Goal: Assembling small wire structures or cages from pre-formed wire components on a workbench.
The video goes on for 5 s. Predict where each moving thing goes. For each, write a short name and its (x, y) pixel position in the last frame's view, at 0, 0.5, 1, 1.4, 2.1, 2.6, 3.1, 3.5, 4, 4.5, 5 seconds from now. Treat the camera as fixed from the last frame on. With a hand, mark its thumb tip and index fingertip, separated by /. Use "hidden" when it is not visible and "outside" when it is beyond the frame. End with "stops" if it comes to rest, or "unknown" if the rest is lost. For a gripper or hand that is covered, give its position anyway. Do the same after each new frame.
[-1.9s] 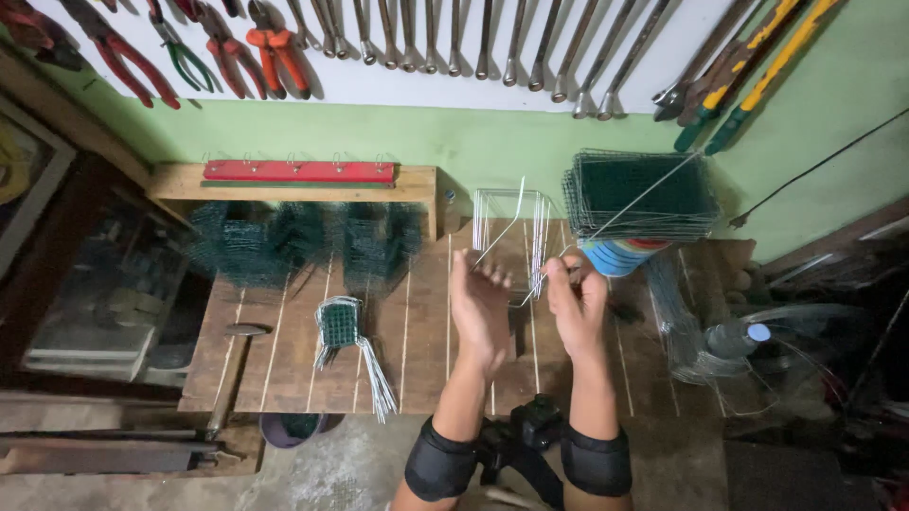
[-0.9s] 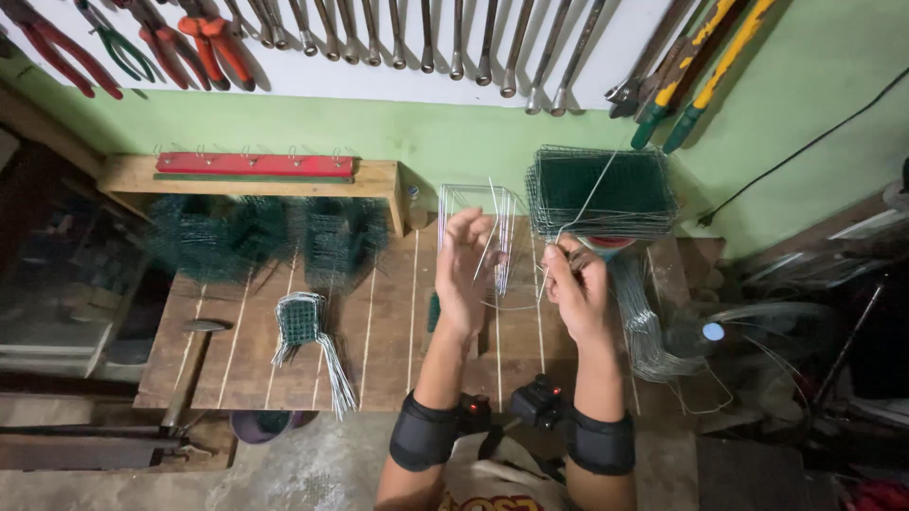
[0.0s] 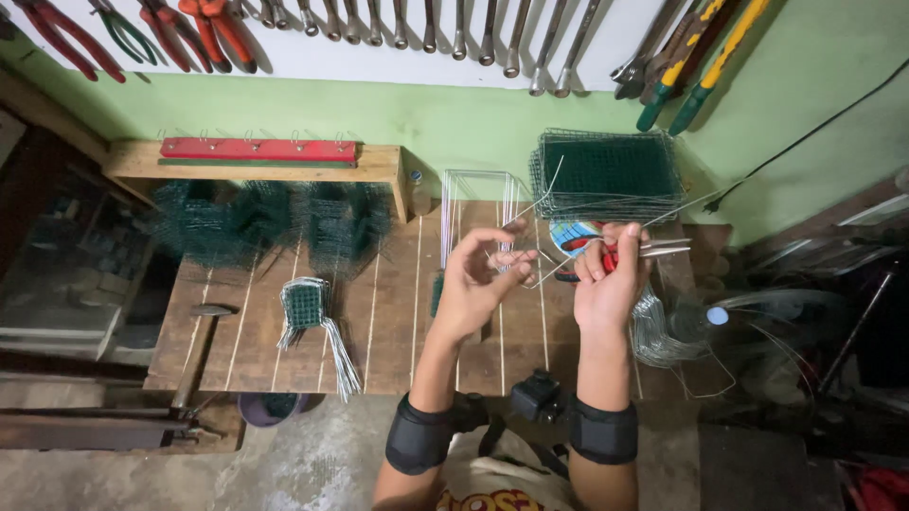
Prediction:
red-handled needle-nose pliers: (625, 254) (622, 255) (627, 259) (637, 263) (626, 265) (618, 260) (609, 258) (606, 257) (622, 250) (619, 254) (612, 250)
left hand: (525, 269)/(515, 241) (514, 277)/(519, 237) (512, 281)/(522, 235) (513, 284)/(522, 230) (514, 258)/(516, 230) (532, 263)/(525, 217) (528, 258)/(519, 217) (526, 257)/(517, 213) (485, 234)/(487, 196) (521, 261)/(513, 222) (515, 257)/(506, 218)
right hand: (639, 226)/(619, 238) (634, 228)/(613, 246) (643, 233)/(621, 245) (651, 238)/(625, 247) (633, 242)/(614, 249) (623, 234)/(605, 246) (606, 233)/(594, 246) (603, 233)/(591, 247) (629, 223)/(614, 241) (619, 225)/(608, 240) (608, 227)/(595, 239)

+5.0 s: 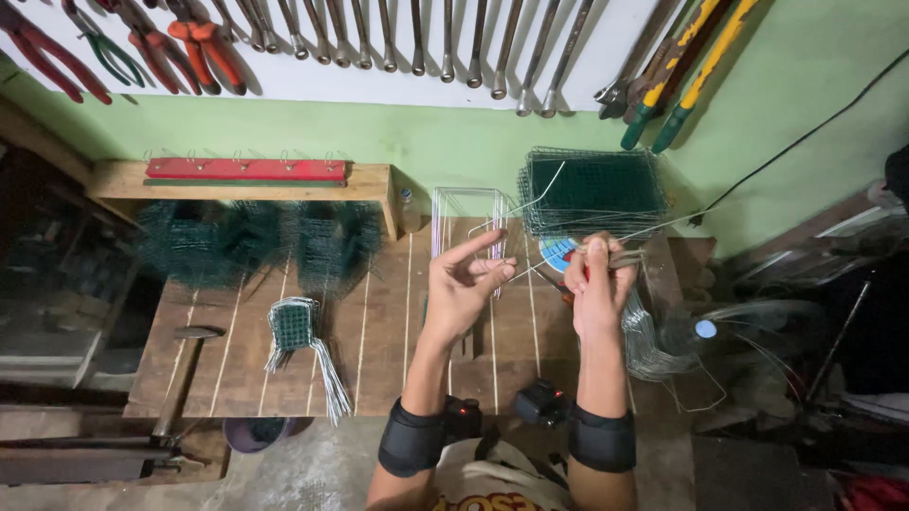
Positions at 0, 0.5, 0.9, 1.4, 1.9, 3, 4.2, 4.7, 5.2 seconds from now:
bent wire frame with mesh: (511, 244) (498, 246) (487, 272) (497, 257) (496, 258) (491, 257) (515, 221) stops
red-handled needle-nose pliers: (602, 263) (587, 261) (571, 261) (587, 259) (582, 258) (580, 256) (577, 261) (565, 270) (561, 276)
left hand: (508, 270)/(499, 232) (486, 265)/(483, 227) (435, 237)/(458, 227) (441, 239)/(473, 258) (438, 241)/(467, 260) (437, 238)/(459, 261) (519, 265)/(501, 217) (512, 267)/(491, 215) (505, 261)/(489, 231)
right hand: (598, 241)/(586, 251) (584, 238)/(576, 249) (564, 241)/(557, 256) (575, 238)/(569, 260) (568, 236)/(562, 260) (556, 242)/(546, 253) (573, 238)/(554, 243) (560, 246)/(545, 247) (554, 255)/(541, 257)

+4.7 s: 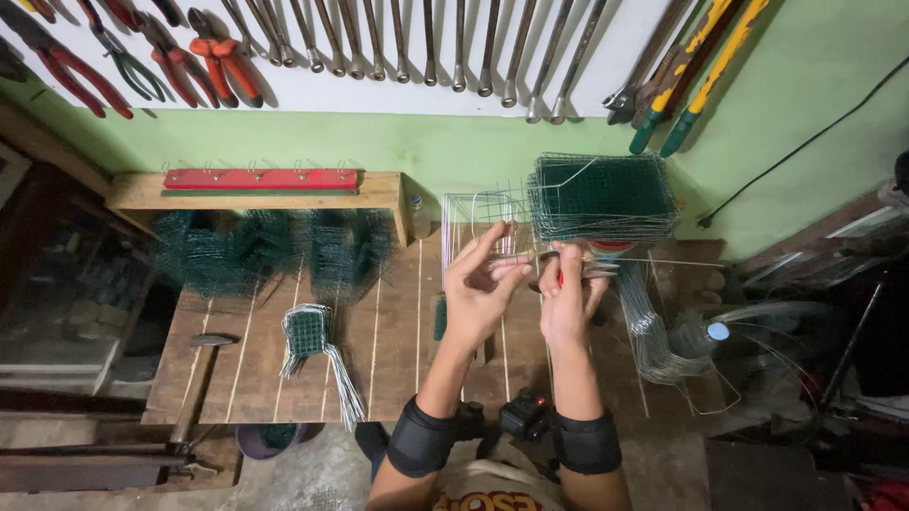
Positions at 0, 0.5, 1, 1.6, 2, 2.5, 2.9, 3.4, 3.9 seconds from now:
bent wire frame with mesh: (523, 227) (523, 230) (506, 227) (522, 236) (518, 236) (518, 236) (529, 248) (520, 234) (531, 244)
red-handled needle-nose pliers: (577, 273) (574, 278) (577, 269) (550, 279) (548, 276) (549, 274) (549, 275) (553, 271) (566, 261)
left hand: (525, 270)/(503, 220) (517, 265)/(501, 236) (506, 255)/(499, 222) (525, 269)/(519, 238) (526, 268)/(516, 235) (526, 267)/(518, 238) (518, 268)/(529, 253) (519, 268)/(513, 234) (533, 284)/(529, 241)
right hand: (571, 249)/(556, 251) (566, 259)/(553, 260) (556, 253)/(540, 251) (543, 273)/(533, 268) (541, 272)/(532, 271) (543, 272)/(538, 276) (544, 267)/(536, 298) (533, 268)/(545, 269) (542, 281)/(560, 250)

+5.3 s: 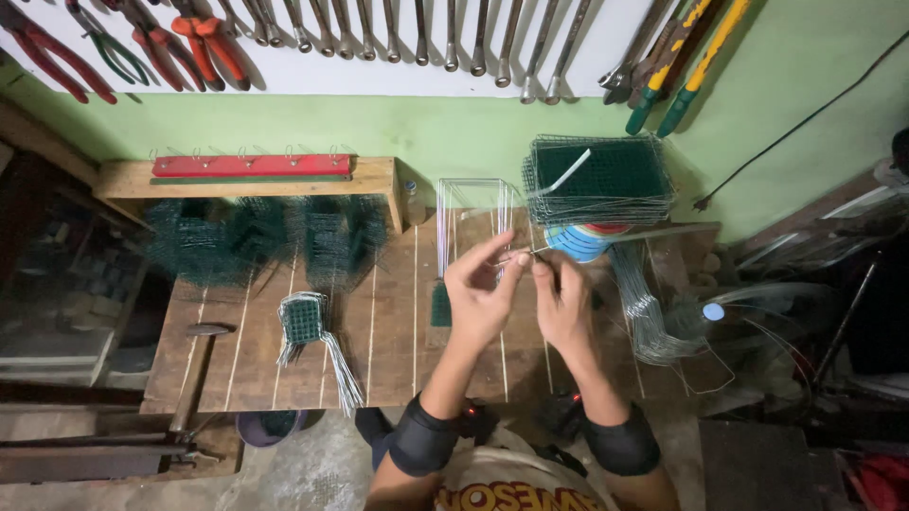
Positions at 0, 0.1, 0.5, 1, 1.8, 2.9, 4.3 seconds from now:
bent wire frame with mesh: (517, 227) (517, 224) (529, 231) (527, 231) (521, 239) (458, 231) (494, 234)
red-handled needle-nose pliers: (548, 265) (557, 261) (564, 248) (568, 252) (565, 263) (519, 248) (561, 259)
left hand: (523, 262)/(513, 234) (524, 263)/(514, 222) (529, 267)/(529, 227) (537, 270)/(529, 230) (536, 268)/(514, 232) (444, 250)/(432, 228) (444, 271)/(433, 233)
right hand: (536, 263)/(533, 259) (537, 265)/(551, 251) (540, 283)/(551, 241) (545, 274)/(563, 237) (539, 265)/(552, 246) (492, 245)/(489, 241) (540, 241)/(540, 247)

